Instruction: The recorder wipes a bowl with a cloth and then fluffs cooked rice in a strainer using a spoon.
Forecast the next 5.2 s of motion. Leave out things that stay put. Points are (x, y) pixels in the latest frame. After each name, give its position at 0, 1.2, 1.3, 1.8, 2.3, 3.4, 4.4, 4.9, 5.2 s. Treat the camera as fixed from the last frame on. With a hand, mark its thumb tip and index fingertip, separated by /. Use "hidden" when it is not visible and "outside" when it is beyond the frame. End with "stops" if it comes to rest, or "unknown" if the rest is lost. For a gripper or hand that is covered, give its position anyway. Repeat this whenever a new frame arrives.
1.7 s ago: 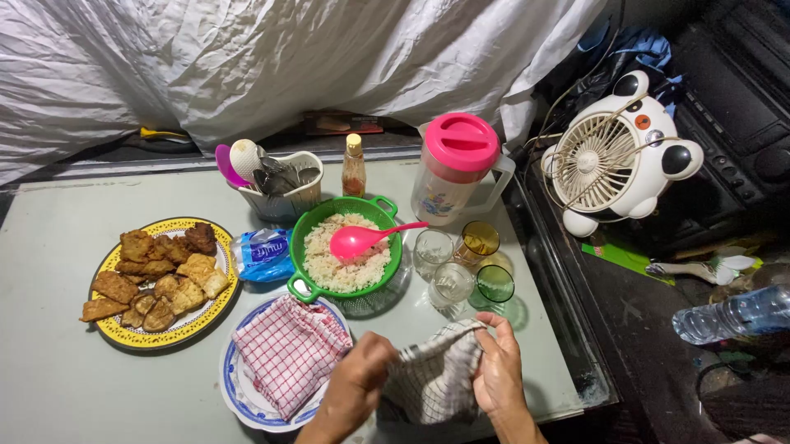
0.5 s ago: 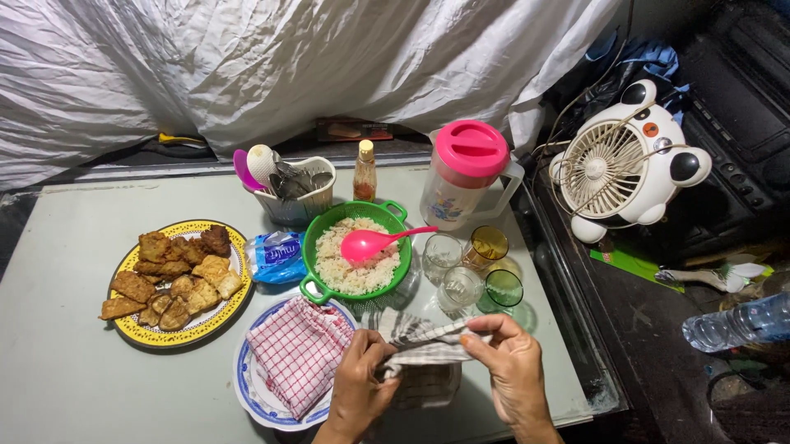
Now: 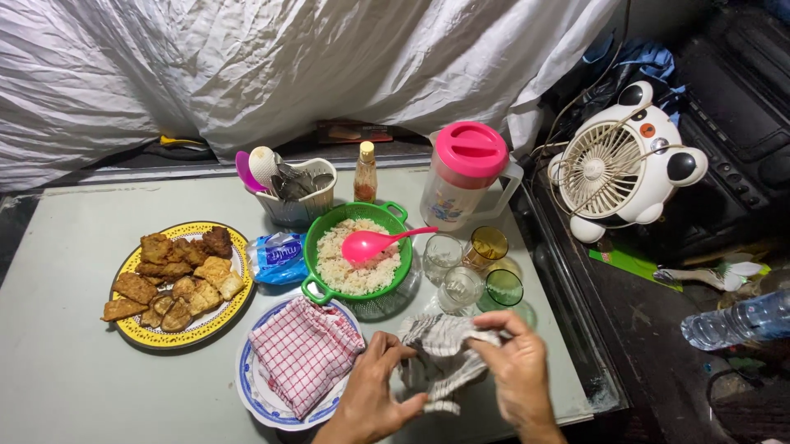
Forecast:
black-and-white checked cloth: (442, 354) (427, 365) (431, 364) (418, 390) (435, 416) (496, 390) (554, 382) (590, 411) (581, 376)
left hand: (422, 399)/(415, 359) (369, 352)/(378, 342) (374, 350)/(384, 335) (392, 386)/(396, 367) (410, 389)/(420, 383) (475, 424)/(457, 420) (509, 420)/(491, 380) outside/(540, 437) (501, 429)/(500, 424)
right hand: (470, 348)/(474, 324) (493, 361)/(483, 337) (529, 357)/(498, 331) (432, 359)/(421, 348) (450, 383)/(437, 377) (526, 358)/(520, 351) (620, 349)/(616, 337) (643, 364)/(627, 364) (676, 328)/(672, 321)

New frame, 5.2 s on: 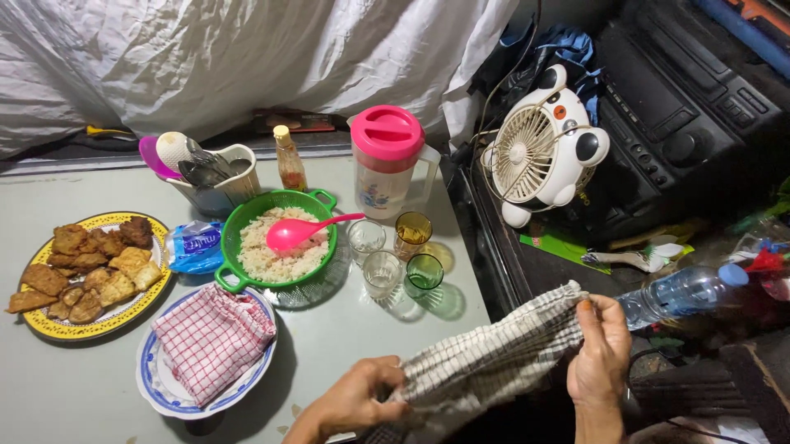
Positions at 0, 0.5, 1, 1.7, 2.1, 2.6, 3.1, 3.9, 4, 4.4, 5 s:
black-and-white checked cloth: (488, 358) (456, 355) (411, 326) (381, 367) (380, 373) (388, 373) (384, 355) stops
left hand: (402, 412)/(404, 407) (367, 414)/(363, 351) (303, 374)/(314, 357) (320, 338)/(304, 344) (321, 345)/(323, 352) (310, 360)/(308, 346) (321, 336)/(307, 315) (313, 345)/(307, 336) (304, 347)/(295, 321) (375, 402)/(360, 343) (353, 424)/(360, 410)
right hand: (583, 308)/(581, 301) (560, 306)/(566, 302) (536, 320)/(537, 308) (419, 366)/(420, 324) (441, 337)/(442, 318) (471, 316)/(465, 313) (460, 321)/(458, 301) (398, 373)/(414, 327) (398, 374)/(414, 326) (384, 395)/(404, 336) (441, 401)/(434, 403)

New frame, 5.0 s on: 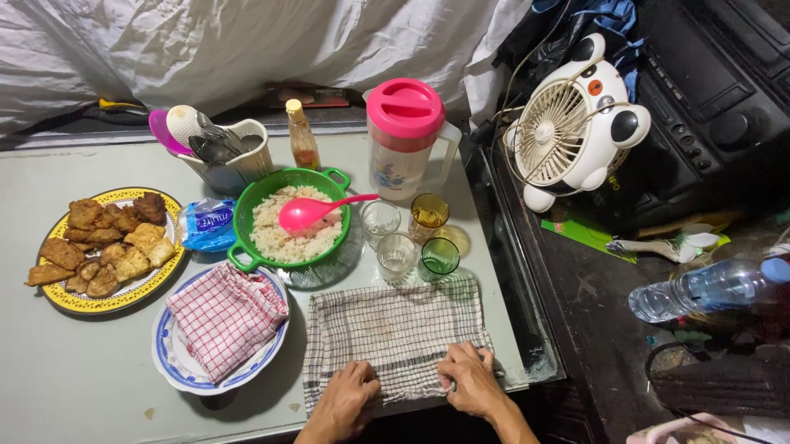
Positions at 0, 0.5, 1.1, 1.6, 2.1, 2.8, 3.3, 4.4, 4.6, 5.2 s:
black-and-white checked cloth: (395, 343) (407, 335) (398, 341) (402, 343) (402, 348) (433, 333) (440, 336) (414, 341) (416, 342) (396, 334)
left hand: (369, 407)/(376, 393) (330, 376)/(331, 366) (319, 347)/(314, 335) (373, 358)/(383, 340) (366, 364)/(347, 323) (396, 337)/(383, 304) (390, 361)/(400, 348) (399, 345)/(388, 332) (398, 351)/(385, 341) (346, 350)/(355, 341)
right hand: (457, 387)/(450, 390) (502, 362)/(491, 349) (470, 304)/(478, 301) (424, 329)/(423, 323) (436, 349)/(449, 311) (422, 365)/(422, 329) (440, 363)/(451, 323) (425, 346)/(424, 315) (409, 364)/(420, 325) (410, 379)/(398, 352)

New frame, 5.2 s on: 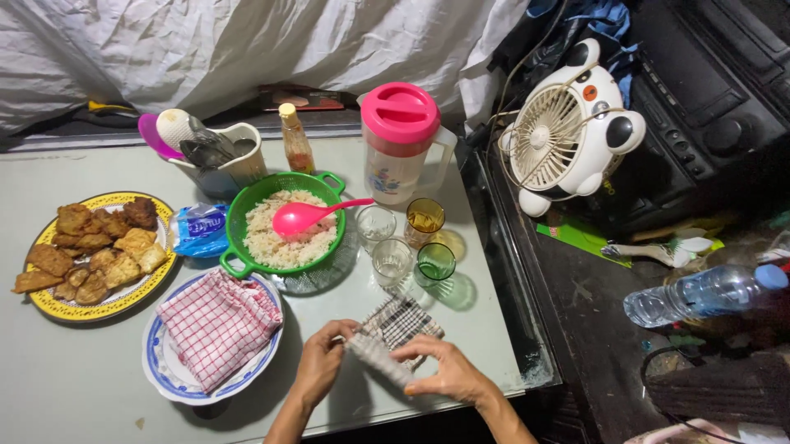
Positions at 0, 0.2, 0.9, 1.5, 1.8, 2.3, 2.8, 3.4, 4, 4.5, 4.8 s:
black-and-white checked cloth: (395, 338) (378, 360) (422, 343) (409, 349) (409, 346) (407, 355) (410, 356) (408, 358) (425, 326) (407, 354) (404, 355)
left hand: (344, 353)/(353, 344) (327, 351)/(333, 345) (350, 373)/(350, 365) (371, 381)/(371, 334) (344, 384)/(351, 362) (353, 381)/(342, 375) (347, 348)/(352, 341) (357, 351)/(361, 348) (328, 343)/(333, 329) (330, 382)/(323, 379) (323, 373)/(314, 355)
right hand: (409, 384)/(396, 356) (418, 350)/(413, 338) (473, 344)/(486, 332) (457, 341)/(457, 310) (480, 386)/(445, 345) (484, 360)/(470, 342) (467, 335)/(466, 334) (468, 334)/(448, 324) (508, 320)/(512, 310) (486, 348)/(489, 356) (481, 347)/(491, 334)

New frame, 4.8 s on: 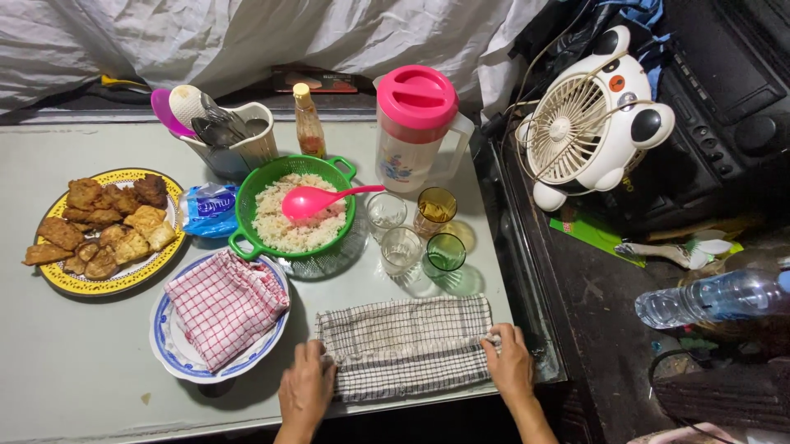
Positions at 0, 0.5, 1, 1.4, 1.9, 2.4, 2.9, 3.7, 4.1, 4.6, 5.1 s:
black-and-white checked cloth: (407, 349) (406, 343) (403, 338) (402, 343) (402, 334) (402, 333) (399, 341) (403, 321) stops
red-and-white checked cloth: (226, 307) (226, 307) (226, 307) (226, 307) (226, 307) (226, 307) (226, 307) (250, 321) (276, 322) (255, 303) (291, 309)
white bowl with blue rim: (220, 319) (220, 319) (220, 319) (220, 319) (220, 319) (220, 319) (220, 319) (268, 334) (259, 322) (266, 316) (267, 317)
left hand: (326, 364)/(317, 347) (338, 386)/(340, 376) (322, 338)/(317, 332) (395, 375)/(393, 339) (369, 351)/(363, 318) (378, 353)/(372, 321) (346, 353)/(345, 346) (217, 360)/(199, 342) (216, 352)/(198, 328) (219, 339)/(207, 312) (212, 336)/(206, 311)
right hand: (485, 343)/(496, 331) (493, 363)/(479, 359) (478, 309)/(480, 303) (406, 366)/(403, 333) (444, 338)/(444, 308) (423, 354)/(421, 321) (422, 339)/(418, 330) (235, 360)/(225, 312) (258, 359)/(238, 324) (222, 344)/(221, 303) (267, 342)/(251, 304)

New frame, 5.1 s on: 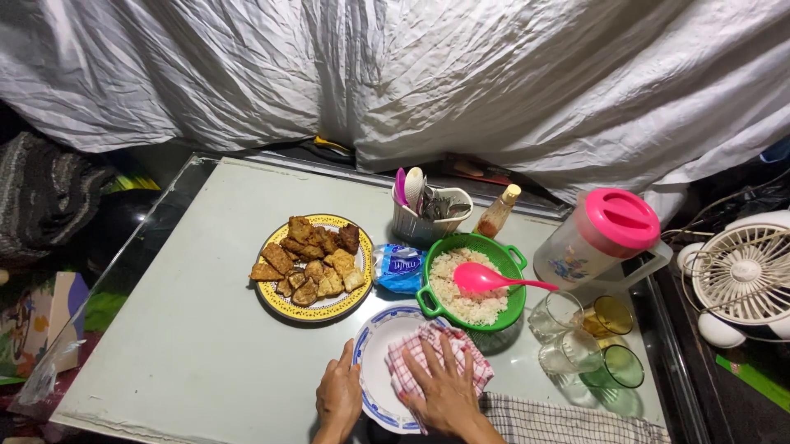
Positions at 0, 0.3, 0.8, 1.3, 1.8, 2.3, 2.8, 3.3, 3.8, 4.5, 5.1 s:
red-and-white checked cloth: (438, 368) (416, 348) (434, 379) (403, 353) (448, 348) (429, 370) (417, 357) (426, 382) (438, 350) (433, 344) (417, 353)
right hand: (402, 392)/(405, 352) (377, 375)/(382, 335) (404, 412)/(397, 378) (372, 390)/(368, 347) (426, 383)/(415, 345) (407, 404)/(387, 387) (388, 382)/(377, 348) (388, 415)/(385, 381) (400, 372)/(404, 335) (399, 361)/(398, 326) (379, 374)/(376, 343)

